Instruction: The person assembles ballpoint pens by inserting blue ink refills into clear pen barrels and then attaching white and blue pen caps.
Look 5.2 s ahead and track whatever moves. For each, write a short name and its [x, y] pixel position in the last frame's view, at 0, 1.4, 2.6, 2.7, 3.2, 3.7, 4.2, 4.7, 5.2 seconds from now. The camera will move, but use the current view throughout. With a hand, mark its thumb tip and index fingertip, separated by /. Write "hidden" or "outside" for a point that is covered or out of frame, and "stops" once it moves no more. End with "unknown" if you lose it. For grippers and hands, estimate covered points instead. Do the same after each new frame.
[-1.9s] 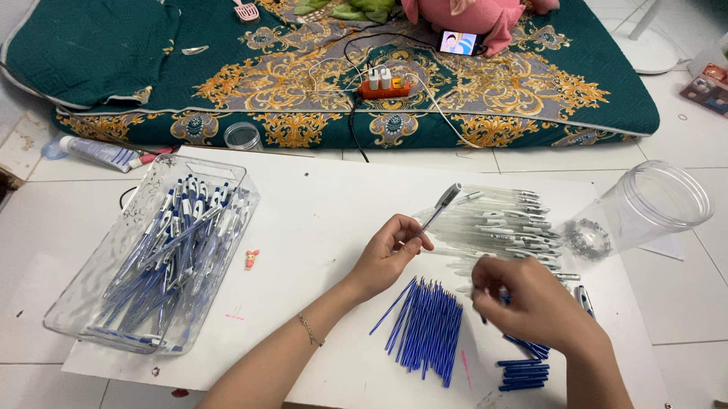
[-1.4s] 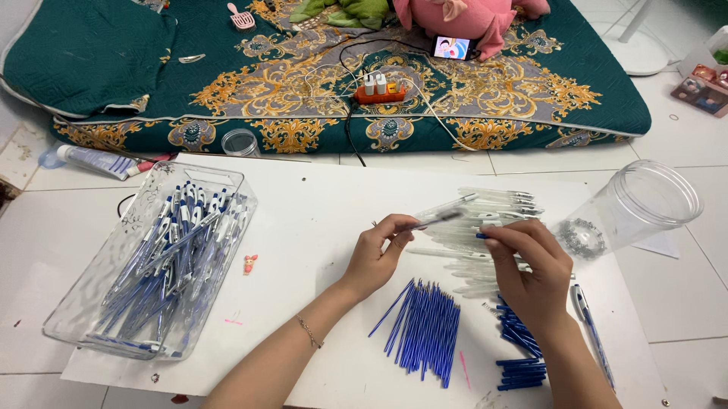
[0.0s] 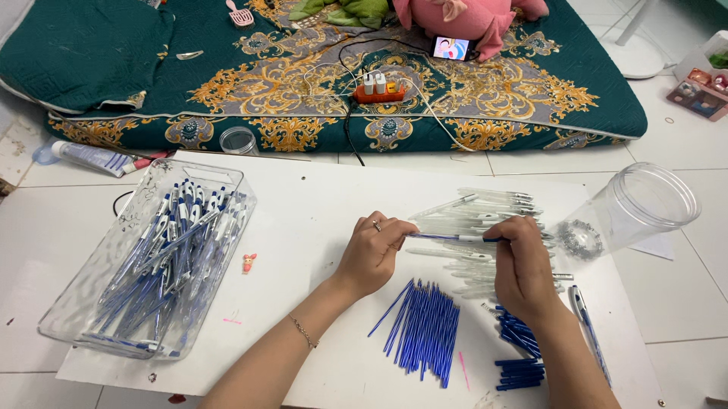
clear pen barrel with white clip: [444, 237] [437, 234] [437, 239] [437, 238] [385, 188] hidden hidden hidden hidden
blue ink refill: [390, 308] [390, 308] [390, 308] [390, 308] [390, 308] [390, 308] [390, 308] [400, 288] [423, 261]
left hand: [398, 231]/[415, 234] [381, 236]/[407, 235] [381, 243]/[406, 238] [380, 242]/[405, 236] [347, 212]/[364, 200] [200, 236]/[192, 249] [385, 252]/[369, 247] [380, 298]/[374, 304] [415, 284]/[406, 276]
right hand: [509, 238]/[487, 236] [525, 228]/[510, 226] [480, 238]/[478, 234] [479, 238]/[477, 242] [469, 235]/[468, 229] [486, 268]/[489, 274] [498, 310]/[504, 317] [489, 313]/[494, 317] [468, 241]/[461, 243]

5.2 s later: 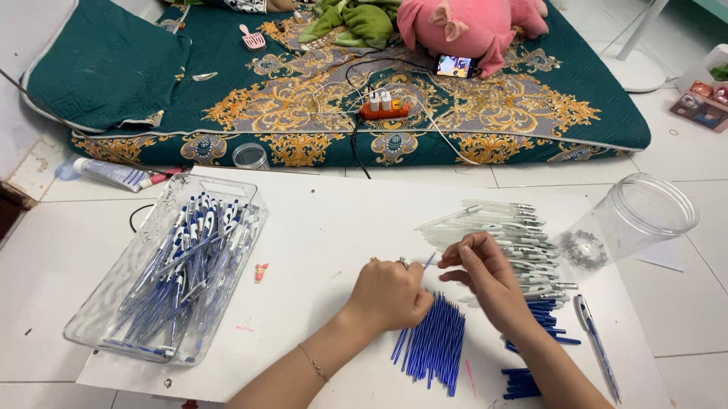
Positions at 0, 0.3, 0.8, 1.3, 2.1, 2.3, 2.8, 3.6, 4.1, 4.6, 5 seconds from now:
clear pen barrel with white clip: hidden hidden hidden hidden [522, 236] [510, 238] [495, 245] [437, 278] [441, 296] [419, 294] [422, 295]
blue ink refill: [423, 268] [432, 279] [433, 278] [428, 277] [429, 275] [434, 277] [439, 286] hidden hidden hidden hidden
bunch of short blue pen plungers: [522, 383] [522, 383] [522, 383] [522, 383] [522, 383] [522, 383] [522, 383] [522, 383] [525, 380] [527, 378] [528, 364]
small metal spring: [441, 261] [440, 272] [444, 269] [432, 273] hidden hidden hidden hidden hidden hidden hidden
left hand: [416, 291]/[407, 283] [420, 297]/[413, 292] [419, 298]/[414, 291] [422, 290]/[417, 280] [421, 289]/[414, 287] [421, 293]/[416, 291] [426, 301]/[421, 300] [431, 287]/[446, 274] [451, 305]/[454, 296] [431, 299]/[432, 286] [433, 299]/[431, 288]
right hand: [466, 248]/[460, 250] [464, 249]/[458, 255] [459, 252]/[454, 261] [435, 273]/[436, 275] [542, 231]/[539, 225] [531, 232]/[528, 225] [513, 234]/[512, 226] [458, 289]/[473, 299] [510, 375]/[496, 358] [505, 365]/[502, 347] [519, 390]/[513, 375]

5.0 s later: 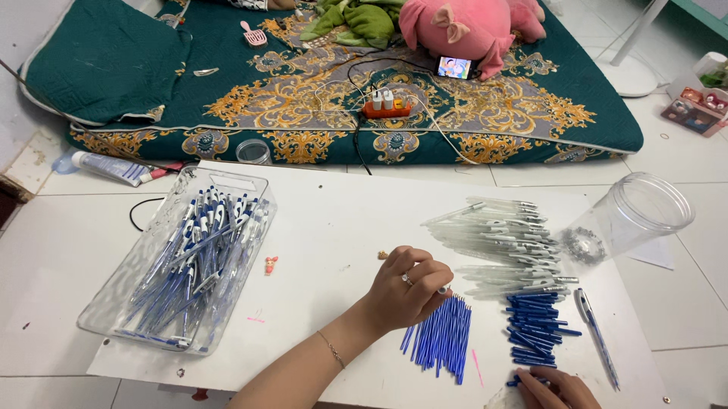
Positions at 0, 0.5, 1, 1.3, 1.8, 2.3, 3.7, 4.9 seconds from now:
clear pen barrel with white clip: [438, 287] [443, 290] [426, 271] [421, 269] [429, 251] [412, 244] stops
short blue pen plunger: hidden hidden hidden [521, 365] [496, 305] [466, 233] [465, 258] [460, 250]
left hand: [448, 291]/[446, 281] [454, 288]/[448, 280] [441, 279]/[454, 275] [436, 277]/[445, 270] [440, 256]/[440, 245] [431, 240]/[427, 239] [432, 249]/[424, 260] [427, 243]/[427, 247]
right hand: [524, 382]/[519, 368] [522, 365]/[523, 357] [552, 376]/[516, 351] [534, 377]/[524, 361] [519, 307]/[516, 298] [470, 239]/[467, 226] [454, 258]/[453, 245] [455, 249]/[455, 248]

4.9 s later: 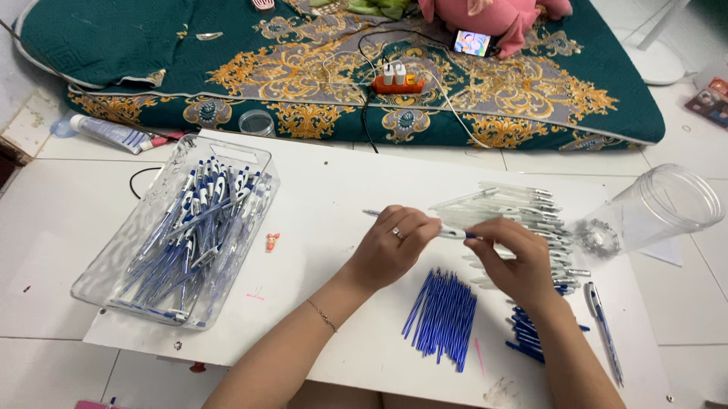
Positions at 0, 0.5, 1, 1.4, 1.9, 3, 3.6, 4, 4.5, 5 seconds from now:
clear plastic jar of springs: [648, 214] [648, 214] [648, 214] [657, 210] [663, 194] [579, 233] [599, 218] [675, 202] [657, 209] [666, 215]
left hand: [437, 226]/[437, 230] [228, 211]/[226, 207] [243, 206]/[221, 194] [227, 203]/[214, 204] [500, 217]/[535, 200] [548, 236]/[555, 212] [587, 224]/[594, 229] [534, 269]/[555, 273] [494, 304]/[501, 310] [508, 290]/[511, 287]
right hand: [466, 234]/[466, 233] [556, 202]/[551, 202] [693, 199]/outside [628, 188]/outside [608, 187]/outside [548, 227]/[653, 226] [560, 200]/[681, 204] [625, 195]/outside [628, 189]/outside [542, 219]/[556, 208]

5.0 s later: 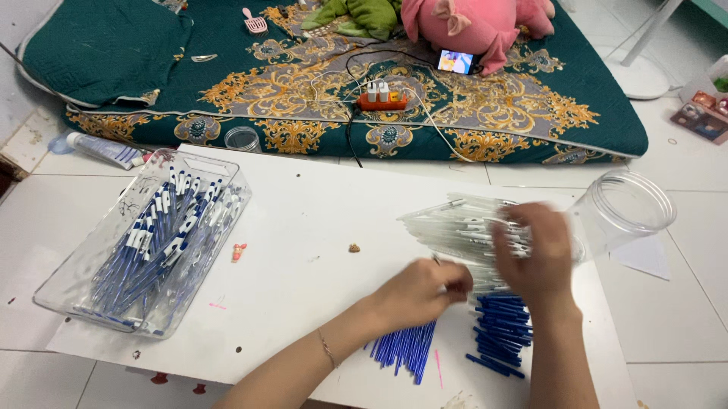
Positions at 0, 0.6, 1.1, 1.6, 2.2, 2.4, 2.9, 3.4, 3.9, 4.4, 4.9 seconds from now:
small metal spring: hidden [438, 235] [441, 237] [441, 247] [443, 252] [450, 241] [455, 251] [475, 223] [479, 222] [474, 220] [423, 243]
small metal spring: hidden [436, 235] [439, 238] [438, 247] [440, 251] [439, 240] [449, 251] [457, 277] [466, 305] hidden hidden
left hand: [466, 294]/[468, 291] [444, 239]/[436, 231] [450, 243]/[438, 236] [455, 259]/[439, 247] [452, 264]/[434, 250] [445, 246]/[439, 234] [451, 252]/[449, 249] [456, 312]/[450, 324] [434, 264]/[454, 275] [398, 305]/[383, 307] [404, 258]/[403, 265]
right hand: [495, 223]/[506, 212] [443, 240]/[439, 235] [444, 243]/[439, 238] [448, 246]/[442, 248] [450, 260]/[445, 259] [461, 254]/[454, 243] [455, 254]/[453, 250] [474, 233]/[473, 219] [479, 227]/[479, 213] [474, 230]/[474, 215] [430, 240]/[430, 232]

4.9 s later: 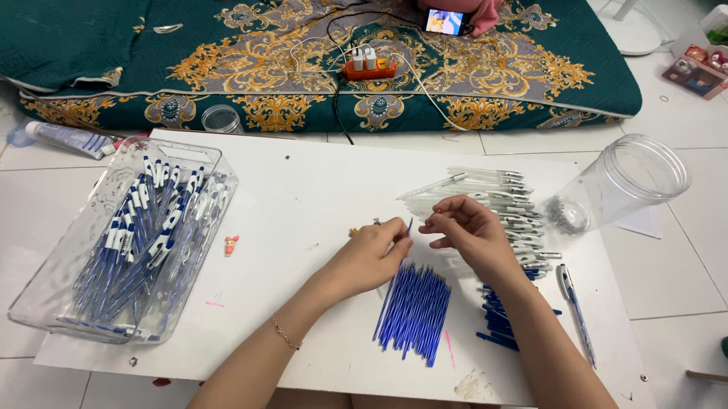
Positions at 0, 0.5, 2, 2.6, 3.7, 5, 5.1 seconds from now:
clear pen barrel with white clip: hidden hidden hidden [498, 204] [418, 247] [402, 227] [406, 229]
blue ink refill: [404, 236] [417, 235] [416, 227] [427, 243] hidden hidden hidden
left hand: [407, 241]/[406, 248] [418, 239]/[415, 249] [412, 235]/[412, 234] [422, 247]/[423, 248] [414, 232]/[416, 227] [397, 219]/[404, 217] [394, 215]/[406, 219]
right hand: [433, 220]/[432, 210] [438, 215]/[437, 205] [482, 208]/[480, 196] [542, 185]/[543, 177] [488, 318]/[494, 310] [443, 223]/[425, 219] [442, 230]/[434, 207]

